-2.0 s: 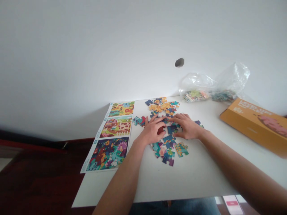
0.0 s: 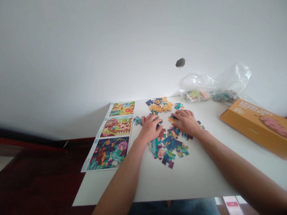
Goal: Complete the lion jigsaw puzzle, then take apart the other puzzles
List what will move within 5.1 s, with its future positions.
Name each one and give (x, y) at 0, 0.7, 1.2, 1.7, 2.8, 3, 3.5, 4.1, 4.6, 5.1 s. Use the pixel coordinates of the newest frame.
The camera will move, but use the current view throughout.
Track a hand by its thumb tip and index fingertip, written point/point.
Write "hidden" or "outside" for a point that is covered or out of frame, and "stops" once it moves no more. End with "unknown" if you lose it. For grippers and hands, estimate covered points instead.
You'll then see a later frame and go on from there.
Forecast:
orange-backed dark blue puzzle piece: (167, 107) (167, 107) (167, 107) (167, 107) (168, 113) (173, 110) (170, 111) hidden hidden hidden
orange-backed reddish-brown puzzle piece: (159, 109) (159, 109) (159, 109) (159, 109) (159, 109) (159, 109) (159, 109) (159, 109) (161, 116) (164, 115)
orange-backed purple puzzle piece: (153, 107) (153, 107) (153, 107) (153, 107) (153, 107) (153, 107) (153, 107) (153, 107) (152, 110) (154, 113)
left hand: (161, 126)/(163, 122) (161, 126)/(162, 123) (168, 134)/(171, 131) (161, 125)/(162, 121) (158, 123)/(155, 113) (159, 124)/(158, 117) (162, 127)/(165, 120) (163, 125)/(160, 116) (160, 122)/(160, 116) (159, 123)/(158, 116)
right hand: (173, 123)/(172, 116) (183, 116)/(179, 109) (173, 121)/(172, 113) (172, 127)/(170, 123) (171, 115)/(168, 113) (172, 111)/(172, 113) (168, 114)/(170, 115) (167, 115)/(163, 108) (165, 120)/(160, 114) (164, 117)/(164, 116)

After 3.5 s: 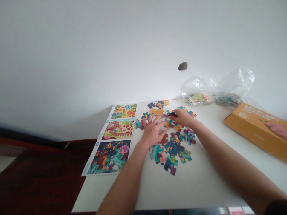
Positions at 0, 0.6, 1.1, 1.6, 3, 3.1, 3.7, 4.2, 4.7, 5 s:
orange-backed reddish-brown puzzle piece: (160, 112) (160, 112) (164, 119) (167, 119) (166, 122) (164, 122) stops
orange-backed purple puzzle piece: (154, 111) (154, 111) (155, 113) (156, 116) (156, 118) (158, 119) (158, 118) (157, 119) hidden hidden
orange-backed navy and orange puzzle piece: (166, 103) (166, 103) (166, 103) (166, 103) (166, 103) (166, 103) (166, 103) (167, 107) (168, 111) (169, 103)
blue illustrated puzzle piece: (160, 105) (160, 105) (160, 105) (160, 105) (160, 105) (160, 105) (160, 105) (159, 107) (160, 113) (160, 113)
left hand: (164, 130)/(167, 123) (165, 128)/(162, 119) (163, 126)/(162, 119) (161, 126)/(160, 119) (156, 123)/(157, 114) (156, 121)/(159, 114) (158, 124)/(162, 120) (163, 127)/(164, 120) (163, 126)/(162, 118) (163, 126)/(163, 118)
right hand: (170, 117)/(173, 118) (169, 118)/(165, 111) (167, 123)/(162, 117) (166, 120)/(166, 119) (164, 123)/(162, 122) (166, 121)/(164, 120) (169, 122)/(166, 118) (161, 113)/(158, 106) (167, 116)/(165, 110) (169, 106)/(167, 103)

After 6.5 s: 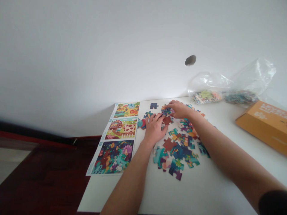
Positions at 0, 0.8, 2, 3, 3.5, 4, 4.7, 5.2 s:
orange-backed reddish-brown puzzle piece: (168, 121) (171, 125) stops
pink flower puzzle piece: hidden (177, 111) (178, 118) stops
left hand: (167, 125)/(166, 117) (171, 129)/(171, 122) (170, 127)/(171, 123) (170, 127)/(171, 123) (167, 125)/(171, 122) (160, 121)/(158, 114) (170, 127)/(166, 115) (174, 134)/(169, 118)
right hand: (170, 114)/(164, 107) (179, 114)/(177, 109) (177, 111)/(184, 108) (181, 109)/(180, 104) (169, 110)/(162, 104) (167, 110)/(165, 104) (185, 132)/(182, 117) (187, 133)/(184, 117)

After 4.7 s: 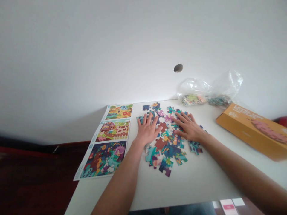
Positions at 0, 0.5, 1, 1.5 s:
left hand: (162, 127)/(158, 117) (165, 134)/(161, 119) (164, 131)/(161, 118) unknown
right hand: (175, 132)/(172, 118) (177, 132)/(174, 117) (179, 127)/(171, 118) (176, 125)/(175, 120)

